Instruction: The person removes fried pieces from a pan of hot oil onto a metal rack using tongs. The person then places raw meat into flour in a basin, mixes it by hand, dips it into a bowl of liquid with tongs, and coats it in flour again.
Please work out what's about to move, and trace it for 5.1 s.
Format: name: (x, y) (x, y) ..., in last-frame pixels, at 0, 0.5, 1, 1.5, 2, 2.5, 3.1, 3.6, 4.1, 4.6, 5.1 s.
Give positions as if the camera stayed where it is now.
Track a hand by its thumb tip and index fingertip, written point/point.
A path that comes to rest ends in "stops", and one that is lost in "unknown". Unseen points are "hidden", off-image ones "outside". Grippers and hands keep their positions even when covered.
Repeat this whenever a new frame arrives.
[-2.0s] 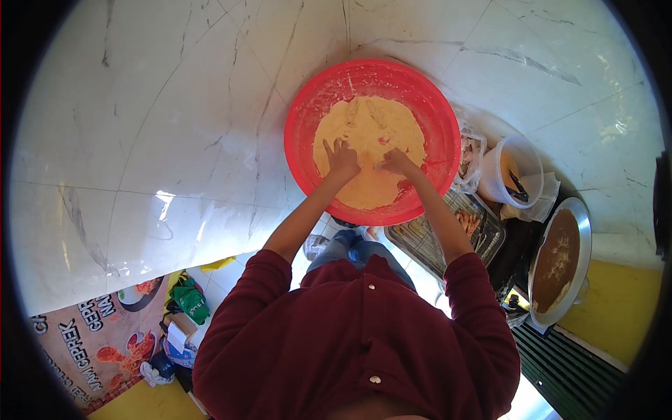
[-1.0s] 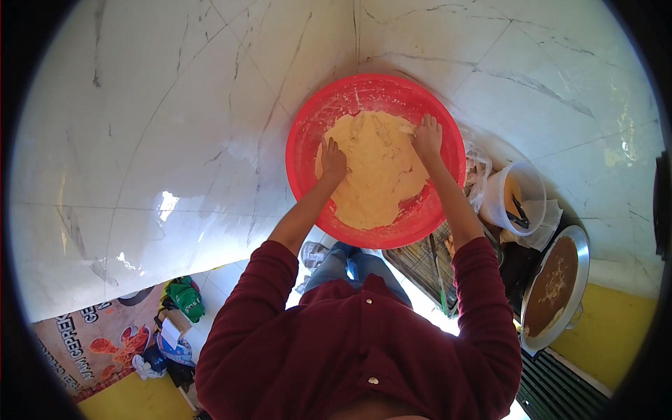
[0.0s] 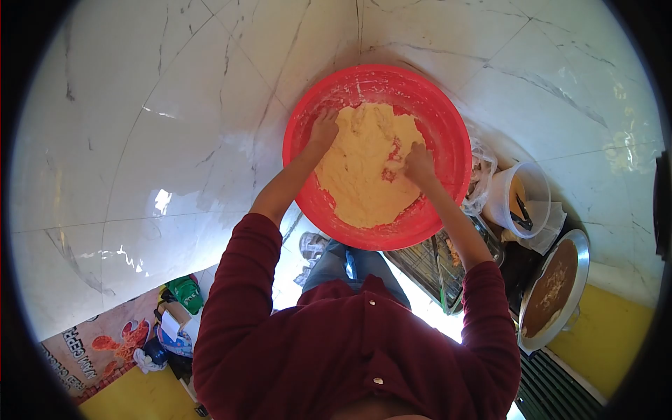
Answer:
left hand: (331, 131)/(328, 123) (346, 165)/(343, 149) (356, 171)/(346, 160) (353, 183)/(341, 172) (330, 139)/(325, 135) (349, 171)/(346, 165) (363, 186)/(356, 174) (343, 180)/(343, 175) (351, 197)/(346, 186) (354, 188)/(348, 175) (362, 193)/(355, 182)
right hand: (406, 170)/(410, 163) (419, 168)/(423, 158) (394, 182)/(395, 177) (384, 190)/(391, 181) (390, 145)/(399, 139) (379, 176)/(384, 171) (379, 191)/(387, 179) (391, 192)/(394, 186) (384, 200)/(385, 200) (373, 196)/(384, 186) (373, 200)/(383, 190)

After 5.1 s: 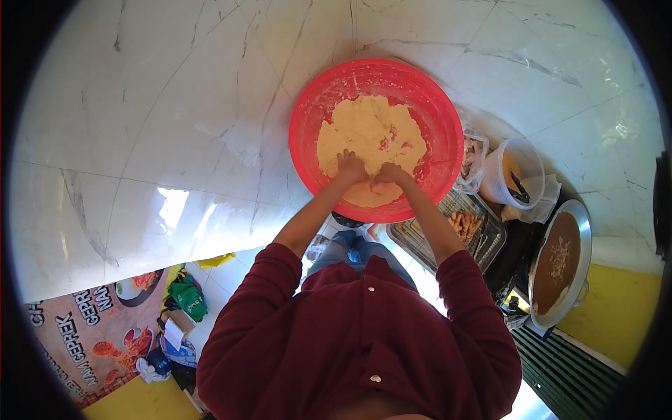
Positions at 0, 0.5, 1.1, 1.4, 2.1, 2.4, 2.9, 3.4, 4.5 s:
left hand: (364, 176)/(356, 167) (364, 168)/(353, 158) (345, 154)/(342, 150) (369, 176)/(359, 166) (363, 179)/(354, 164) (353, 165)/(345, 155) (338, 153)/(333, 144) (356, 175)/(353, 163) (365, 175)/(355, 167)
right hand: (375, 183)/(383, 174) (381, 163)/(392, 155) (401, 159)/(405, 156) (383, 169)/(387, 164) (378, 176)/(388, 164) (390, 169)/(396, 159) (408, 165)/(410, 156) (379, 184)/(382, 179) (389, 179)/(397, 166)

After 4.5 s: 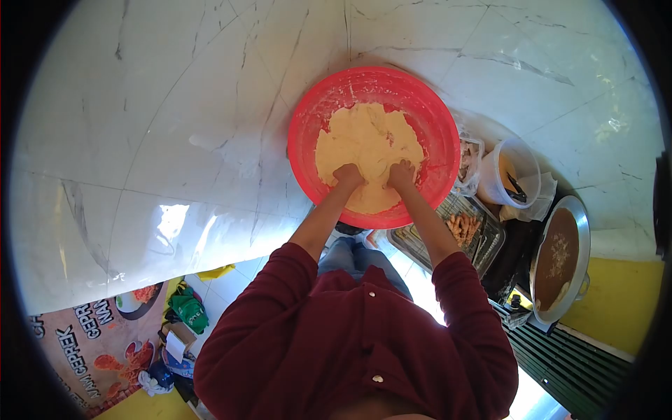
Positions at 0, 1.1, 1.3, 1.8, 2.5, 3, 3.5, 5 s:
flour-coated meat piece: hidden (418, 162) (387, 162) (380, 166) (387, 171) (392, 174) (395, 179) (381, 178)
flour-coated meat piece: hidden (328, 152) (353, 159) (352, 164) (346, 165) (346, 173) (359, 175) (356, 175)
left hand: (364, 182)/(354, 174) (332, 152)/(321, 150) (352, 158)/(344, 156) (349, 159)/(344, 157) (348, 160)/(344, 158) (347, 160)/(338, 156) (359, 176)/(348, 178) (474, 177)/(473, 164)
right hand: (387, 185)/(395, 172) (415, 161)/(424, 158) (384, 166)/(393, 160) (373, 169)/(386, 164) (384, 173)/(395, 170) (395, 173)/(403, 173) (394, 182)/(404, 179) (496, 184)/(501, 178)

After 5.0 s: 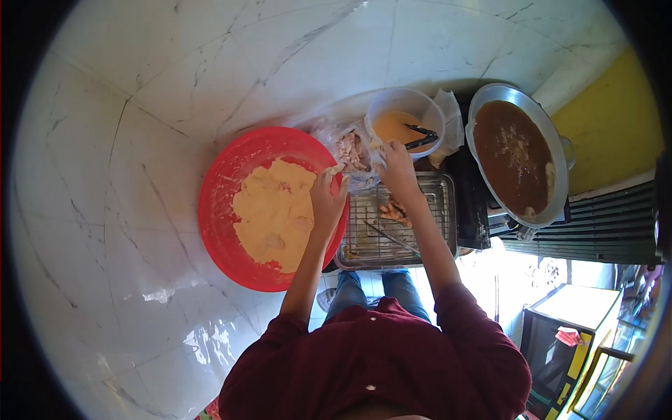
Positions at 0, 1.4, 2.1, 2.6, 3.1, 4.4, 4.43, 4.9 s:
black tongs: (421, 136) (414, 130) (425, 149) (303, 208) (307, 235) (312, 200) (311, 199) (316, 206)
left hand: (347, 179)/(338, 168) (369, 140)/(365, 129) (356, 143)/(351, 133) (268, 256)/(263, 250) (263, 262)/(258, 258) stops
right hand: (377, 161)/(379, 152) (417, 140)/(434, 140) (428, 162)/(439, 164) (317, 221)/(332, 209) (322, 235)/(317, 226) (327, 200)/(319, 189) (326, 199)/(318, 189) (329, 204)/(324, 192)

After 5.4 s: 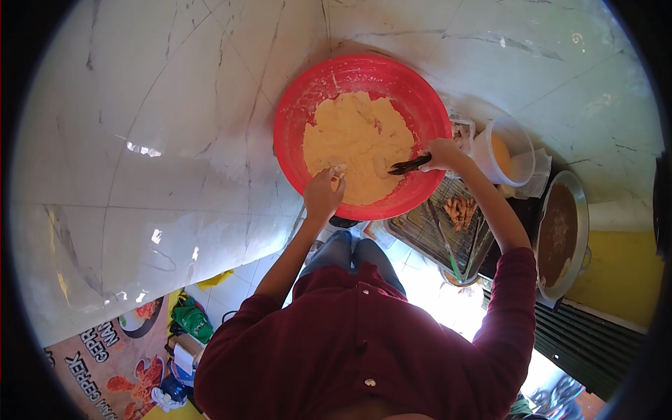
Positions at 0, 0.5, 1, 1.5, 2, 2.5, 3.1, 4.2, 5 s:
black tongs: (412, 164) (424, 162) (435, 189) (440, 190) (440, 191) (431, 189) (424, 174) (415, 170) (412, 161)
flour-coated meat piece: (381, 165) (390, 166) (402, 168) (405, 156) (409, 158) (399, 164) (398, 165) (395, 166) (389, 157)
right hand: (425, 170)/(430, 158) (440, 171)/(446, 167) (450, 200)/(448, 205) (456, 198)/(452, 210) (455, 204)/(449, 212) (441, 210)/(443, 214) (435, 186)/(444, 180) (425, 177)/(431, 169) (429, 173)/(436, 173)

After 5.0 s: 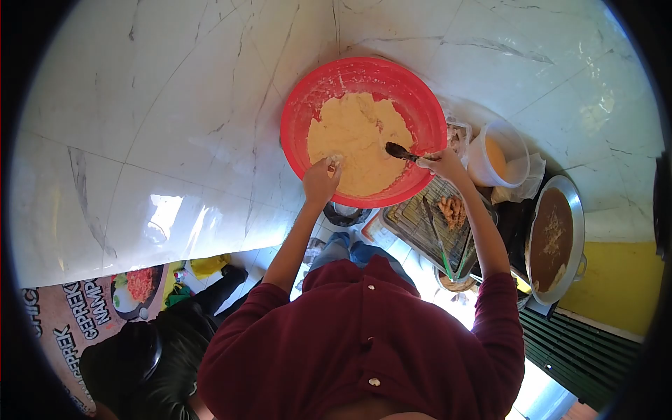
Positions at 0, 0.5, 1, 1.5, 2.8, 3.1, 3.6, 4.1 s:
black tongs: (406, 154) (436, 186) (519, 175) (515, 156) (492, 159) (500, 156) (496, 167) (497, 165)
flour-coated meat piece: (384, 148) (405, 164) (515, 140) (514, 151) (494, 154) hidden hidden hidden
left hand: (339, 166)/(335, 162) (340, 166)/(334, 163) (435, 160)/(436, 149) (480, 149)/(483, 133) (477, 146)/(477, 133) stops
right hand: (422, 165)/(429, 167) (450, 195)/(447, 207) (525, 193)/(515, 196) (513, 161)/(520, 166) (494, 158)/(501, 161) (502, 162)/(507, 171) (495, 168)/(503, 168) (501, 171)/(508, 172)

